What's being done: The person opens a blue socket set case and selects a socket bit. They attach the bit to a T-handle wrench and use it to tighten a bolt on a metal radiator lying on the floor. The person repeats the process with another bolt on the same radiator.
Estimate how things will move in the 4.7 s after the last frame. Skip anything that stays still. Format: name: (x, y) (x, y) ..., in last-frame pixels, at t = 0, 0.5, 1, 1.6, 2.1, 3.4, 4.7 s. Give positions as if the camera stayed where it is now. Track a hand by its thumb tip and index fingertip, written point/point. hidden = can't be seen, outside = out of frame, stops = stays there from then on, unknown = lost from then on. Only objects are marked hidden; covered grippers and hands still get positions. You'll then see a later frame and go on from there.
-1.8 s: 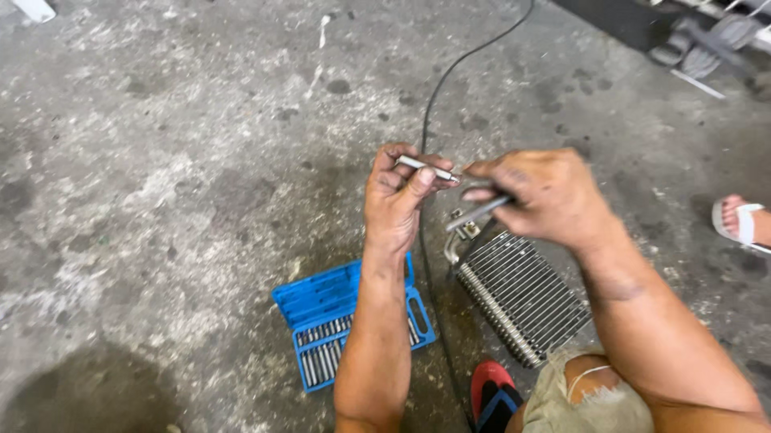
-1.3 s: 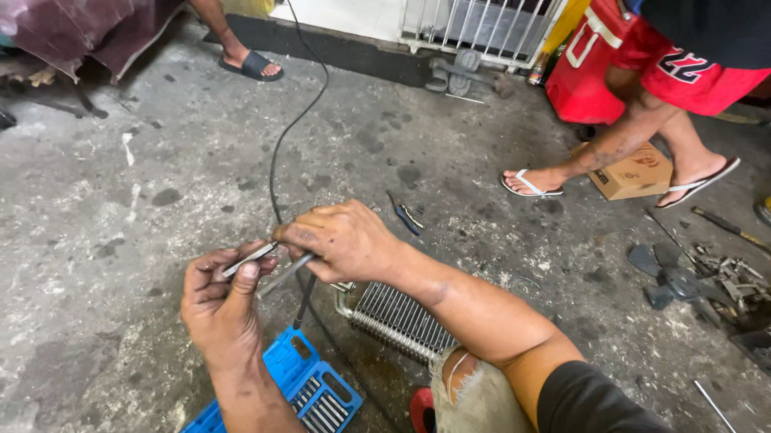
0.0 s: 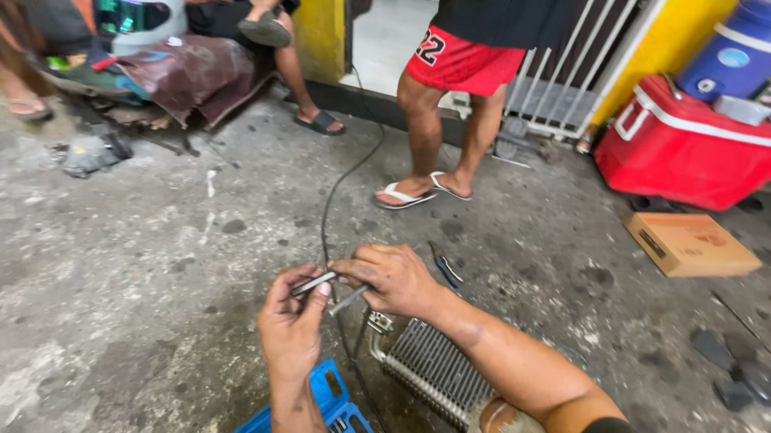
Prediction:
T-handle wrench: (365, 303) (361, 310) (377, 315) stops
long steel socket bit: (313, 284) (273, 278) (224, 278) (231, 277) (228, 278) (184, 292) (198, 286)
left hand: (324, 286)/(311, 267) (262, 279)/(255, 264) (207, 299)/(211, 281) (210, 296)/(220, 282) (206, 295)/(216, 283) (167, 322)/(182, 288) (191, 313)/(183, 292)
right hand: (358, 285)/(334, 264) (350, 284)/(333, 268) (357, 279)/(349, 268) (356, 280)/(351, 270) (355, 278)/(350, 268) (353, 281)/(349, 270) (354, 286)/(345, 274)

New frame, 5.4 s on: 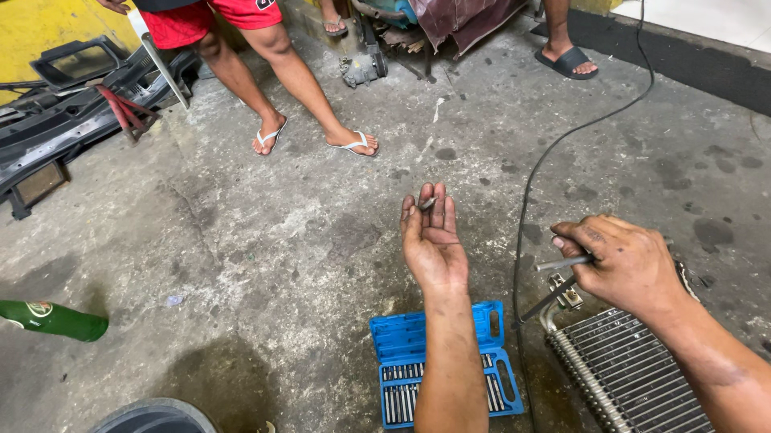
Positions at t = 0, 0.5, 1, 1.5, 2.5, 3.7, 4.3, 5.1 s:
T-handle wrench: (571, 281) (571, 285) (570, 285) (572, 285) outside outside (707, 321) (633, 258)
long steel socket bit: (426, 204) (429, 220) (434, 218) (447, 211) (543, 281) (557, 303) stops
left hand: (412, 210)/(411, 198) (385, 222)/(409, 197) (408, 217)/(415, 198) (434, 206)/(430, 192) (558, 284)/(556, 276) (568, 310)/(570, 298) stops
right hand: (569, 249)/(558, 230) (564, 248)/(555, 232) (563, 248)/(555, 232) (567, 246)/(559, 231) outside outside (755, 298)/(766, 289) (658, 219)/(656, 208)

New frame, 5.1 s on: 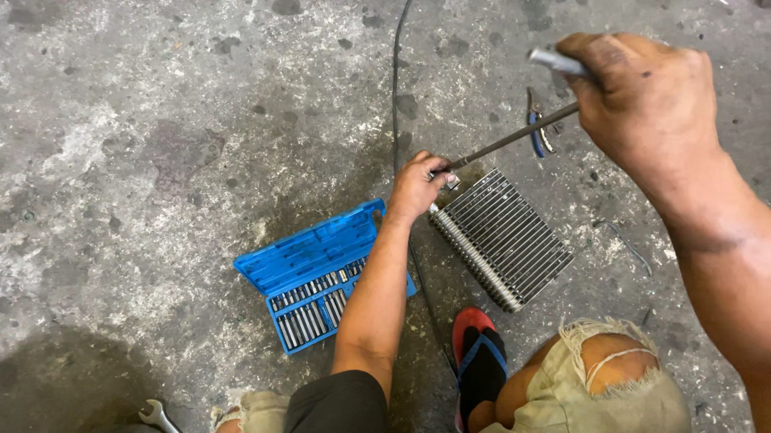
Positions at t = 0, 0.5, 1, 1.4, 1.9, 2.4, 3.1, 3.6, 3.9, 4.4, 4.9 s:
T-handle wrench: (530, 129) (494, 127) (474, 141) (457, 143) (445, 142) (441, 147) (416, 189) (516, 127) (548, 118) (342, 216) (354, 252)
long steel socket bit: (434, 174) hidden hidden hidden hidden hidden hidden hidden (386, 155) (290, 202) (282, 272)
finned metal radiator: (500, 238) (502, 241) (503, 242) (499, 241) (500, 240) (495, 240) (491, 265) (485, 252) (467, 282) stops
left hand: (451, 180)/(447, 164) (473, 180)/(438, 144) (480, 180)/(426, 145) (480, 169)/(424, 147) (474, 170)/(429, 150) (469, 175)/(426, 156) (478, 186)/(436, 159) (461, 178)/(456, 163) (392, 161)/(388, 152) (294, 209)/(292, 198) (277, 295)/(277, 285)
right hand: (564, 71)/(562, 55) (517, 47)/(515, 36) (468, 75)/(501, 71) (448, 65)/(487, 70) (433, 66)/(478, 90) (443, 65)/(472, 97) (397, 161)/(439, 169) (575, 47)/(593, 65) (599, 40)/(625, 48) (311, 225)/(340, 193) (343, 263)/(343, 240)

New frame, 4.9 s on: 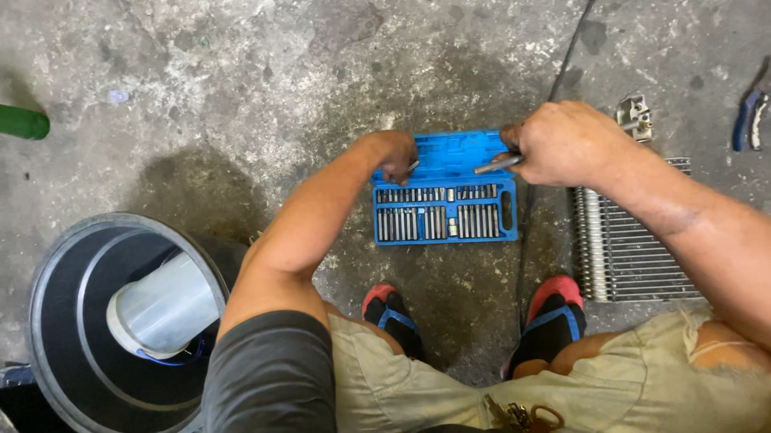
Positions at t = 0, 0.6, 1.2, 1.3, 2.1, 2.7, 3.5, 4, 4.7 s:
T-handle wrench: (516, 161) (512, 162) (512, 167) (512, 167) (521, 167) (526, 167) (530, 169) (534, 169) (537, 168)
left hand: (402, 186)/(404, 177) (406, 198)/(412, 200) (379, 191)/(384, 191) (379, 190)/(384, 190) (404, 178)/(410, 179) (405, 169)/(411, 173) (428, 187)/(438, 185) (433, 181)/(439, 182) (444, 191)/(448, 193)
right hand: (500, 168)/(506, 146) (507, 169)/(506, 142) (501, 175)/(507, 148) (502, 174)/(506, 148) (522, 172)/(516, 149) (531, 172)/(527, 153) (534, 175)/(527, 151) (539, 174)/(532, 155) (540, 173)/(534, 153)

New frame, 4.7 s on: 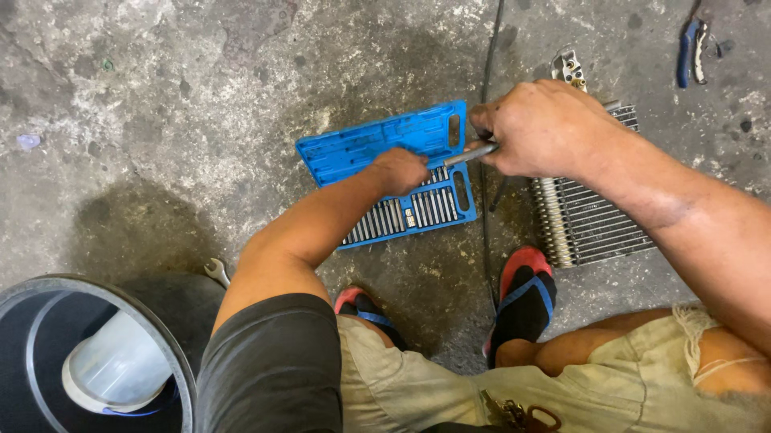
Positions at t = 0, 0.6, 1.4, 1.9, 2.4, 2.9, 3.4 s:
T-handle wrench: (489, 150) (494, 146) (492, 145) (492, 138) (488, 130) (609, 105) (649, 121)
left hand: (412, 179)/(417, 180) (415, 186)/(415, 185) (417, 178)/(417, 178) (415, 184)/(418, 174) (414, 176)/(415, 173) (518, 78)/(520, 68) (548, 63)/(557, 54)
right hand: (492, 156)/(484, 134) (491, 150)/(485, 120) (497, 148)/(491, 127) (499, 141)/(488, 125) (494, 133)/(489, 110) (609, 57)/(632, 29) (640, 71)/(664, 50)

